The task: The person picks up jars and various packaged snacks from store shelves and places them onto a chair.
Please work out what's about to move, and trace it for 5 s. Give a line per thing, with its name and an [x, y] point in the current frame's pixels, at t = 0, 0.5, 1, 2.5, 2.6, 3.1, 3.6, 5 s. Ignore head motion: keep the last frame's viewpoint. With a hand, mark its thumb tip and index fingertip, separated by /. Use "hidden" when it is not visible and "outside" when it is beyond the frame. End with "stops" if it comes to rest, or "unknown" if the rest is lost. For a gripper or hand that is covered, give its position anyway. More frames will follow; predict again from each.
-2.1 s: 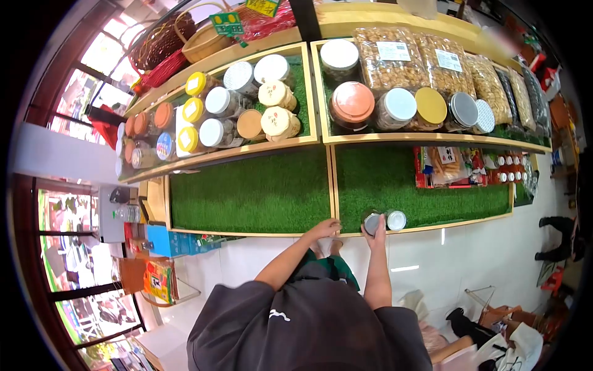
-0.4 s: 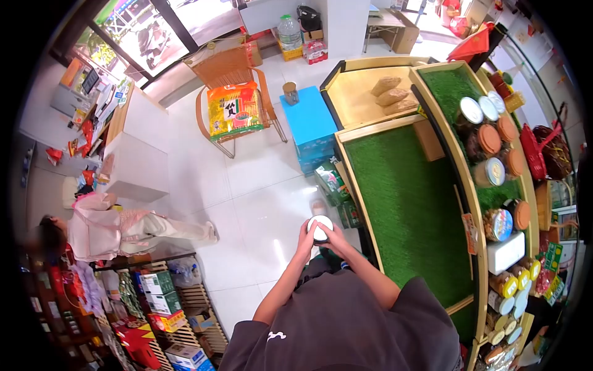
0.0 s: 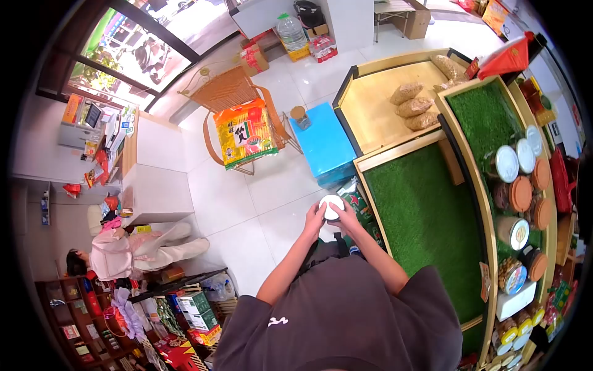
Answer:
dark jar with silver lid: [332, 208] [330, 159] [307, 128] stops
left hand: [325, 204]/[323, 203] [315, 154]/[315, 151] [299, 111]/[296, 102] [329, 207]/[332, 206] [335, 217]/[338, 212] [361, 281]/[363, 277] [394, 311]/[394, 307] outside/[433, 365]
right hand: [333, 205]/[336, 200] [331, 152]/[331, 154] [307, 121]/[313, 124] [321, 302]/[323, 301] [300, 329]/[302, 327] [251, 284]/[250, 281] outside outside

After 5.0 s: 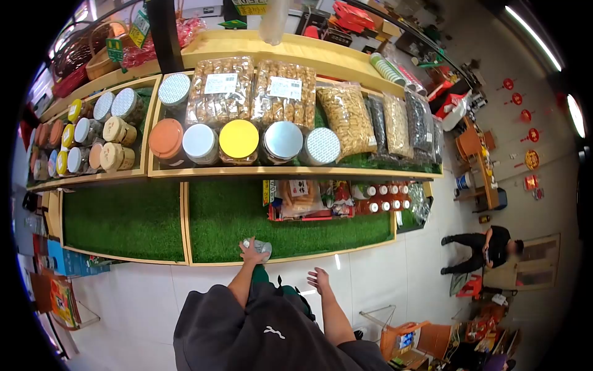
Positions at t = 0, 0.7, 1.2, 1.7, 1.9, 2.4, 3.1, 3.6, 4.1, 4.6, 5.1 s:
clear jar with white lid: [258, 249] [283, 264] [218, 298] [151, 329] [125, 313] [90, 303] [56, 281] [54, 271] stops
left hand: [269, 253]/[251, 234] [282, 265]/[277, 261] [210, 302]/[213, 294] [142, 333]/[149, 325] [119, 315]/[127, 313] [87, 305]/[92, 300] [55, 283]/[58, 280] [54, 274]/[55, 272] [54, 275]/[56, 272] [52, 273]/[55, 271] [74, 314]/[76, 315]
right hand: [314, 268]/[313, 267] [292, 258]/[282, 261] [217, 292]/[219, 292] [143, 322]/[153, 322] [118, 307]/[127, 312] [83, 299]/[90, 296] [52, 279]/[56, 279] [51, 269]/[55, 269] [53, 269]/[58, 263] [53, 272]/[59, 266] [101, 319]/[105, 320]

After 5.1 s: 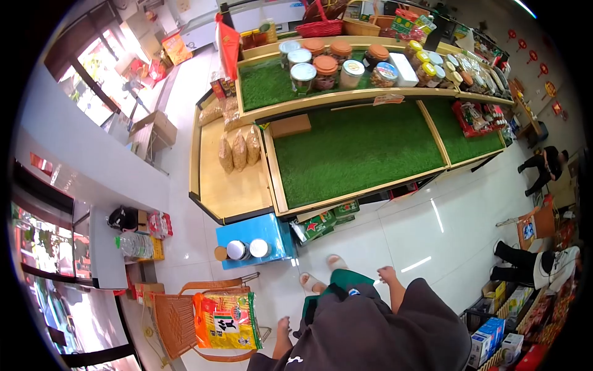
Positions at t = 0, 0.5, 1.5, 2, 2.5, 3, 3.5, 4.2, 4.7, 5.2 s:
clear snack pouch with white label: [473, 116] [473, 116] [473, 116] [473, 116] [473, 116] [473, 116] [473, 116] [478, 118] [492, 131] [488, 139]
left hand: [288, 315]/[287, 316] [314, 274]/[312, 274] [399, 217]/[394, 220] [463, 182]/[460, 183] [462, 174]/[457, 176] [484, 137]/[484, 140] [472, 122]/[465, 125] [477, 121]/[473, 125] [493, 132]/[488, 135] [494, 143]/[486, 144]
right hand: [376, 270]/[378, 271] [387, 261]/[385, 260] [460, 258]/[456, 261] [477, 236]/[473, 239] [497, 207]/[494, 209] [496, 187]/[494, 189] [501, 157]/[499, 159] [486, 118]/[482, 120] [500, 137]/[492, 134] [494, 141]/[488, 142]

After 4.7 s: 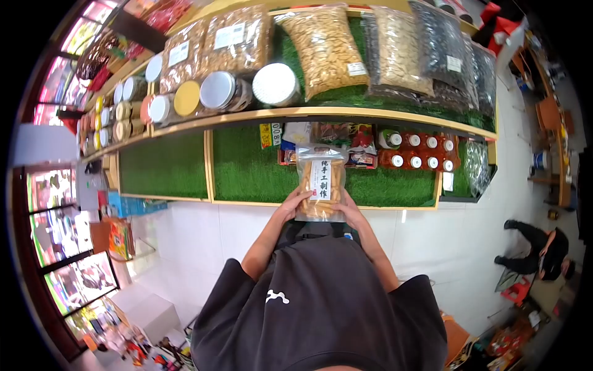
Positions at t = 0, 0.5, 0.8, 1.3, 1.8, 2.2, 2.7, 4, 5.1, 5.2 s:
clear snack pouch with white label: [322, 184] [269, 202] [212, 240] [191, 279] [152, 272] [140, 260] [124, 267] [112, 246] stops
left hand: [309, 190]/[311, 186] [266, 217]/[265, 206] [214, 250]/[214, 241] [200, 283]/[204, 279] [153, 278]/[160, 277] [140, 265]/[147, 264] [125, 270]/[133, 269] [114, 249]/[117, 250] [114, 240]/[116, 242] [116, 235]/[117, 235]
right hand: [333, 206]/[337, 187] [284, 211]/[286, 203] [223, 241]/[227, 233] [187, 278]/[191, 271] [154, 266]/[160, 262] [139, 257]/[147, 248] [123, 262]/[127, 259] [113, 246]/[115, 240] [116, 238]/[120, 237] [124, 243]/[128, 243]

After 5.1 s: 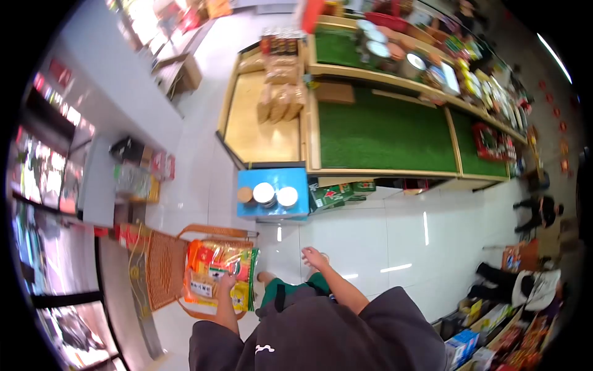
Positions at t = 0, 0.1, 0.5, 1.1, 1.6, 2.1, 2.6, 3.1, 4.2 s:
left hand: [234, 272]/[234, 275] [250, 257]/[248, 260] [377, 244]/[378, 241] [375, 213]/[371, 216] [466, 203]/[463, 203] [456, 198]/[451, 198] [474, 185]/[470, 186] [486, 167]/[483, 169] [500, 140]/[496, 141]
right hand: [300, 251]/[301, 249] [328, 255]/[328, 256] [415, 283]/[412, 283] [409, 290]/[404, 291] [459, 250]/[455, 252] [480, 248]/[476, 250] [486, 232]/[482, 235] [500, 175]/[497, 176] [502, 146]/[500, 144]

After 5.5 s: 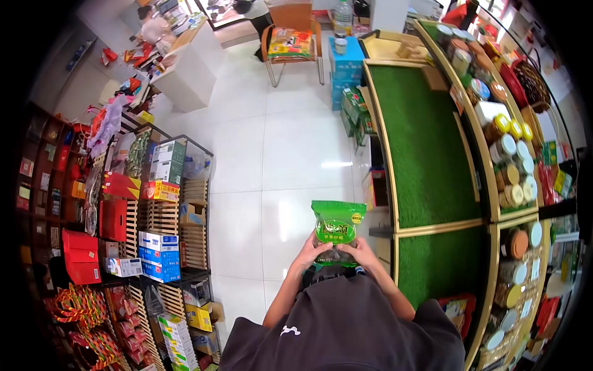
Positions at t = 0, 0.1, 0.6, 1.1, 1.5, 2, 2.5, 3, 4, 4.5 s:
green snack bag: [336, 229] [334, 216] [333, 135] [311, 90] [286, 67] [299, 37] [301, 28] [280, 20] [291, 36] [290, 34]
left hand: [332, 244]/[328, 227] [330, 230]/[324, 214] [330, 144]/[325, 137] [307, 94]/[306, 94] [285, 70]/[283, 72] [297, 37]/[295, 38] [298, 27]/[298, 29] [277, 22]/[277, 22] [290, 36]/[287, 34] [286, 34]/[283, 34]
right hand: [340, 247]/[339, 239] [339, 232]/[337, 225] [337, 147]/[335, 143] [314, 97]/[313, 95] [291, 71]/[290, 71] [303, 42]/[302, 42] [305, 30]/[304, 30] [283, 22]/[283, 23] [293, 39]/[299, 40] [290, 34]/[295, 36]

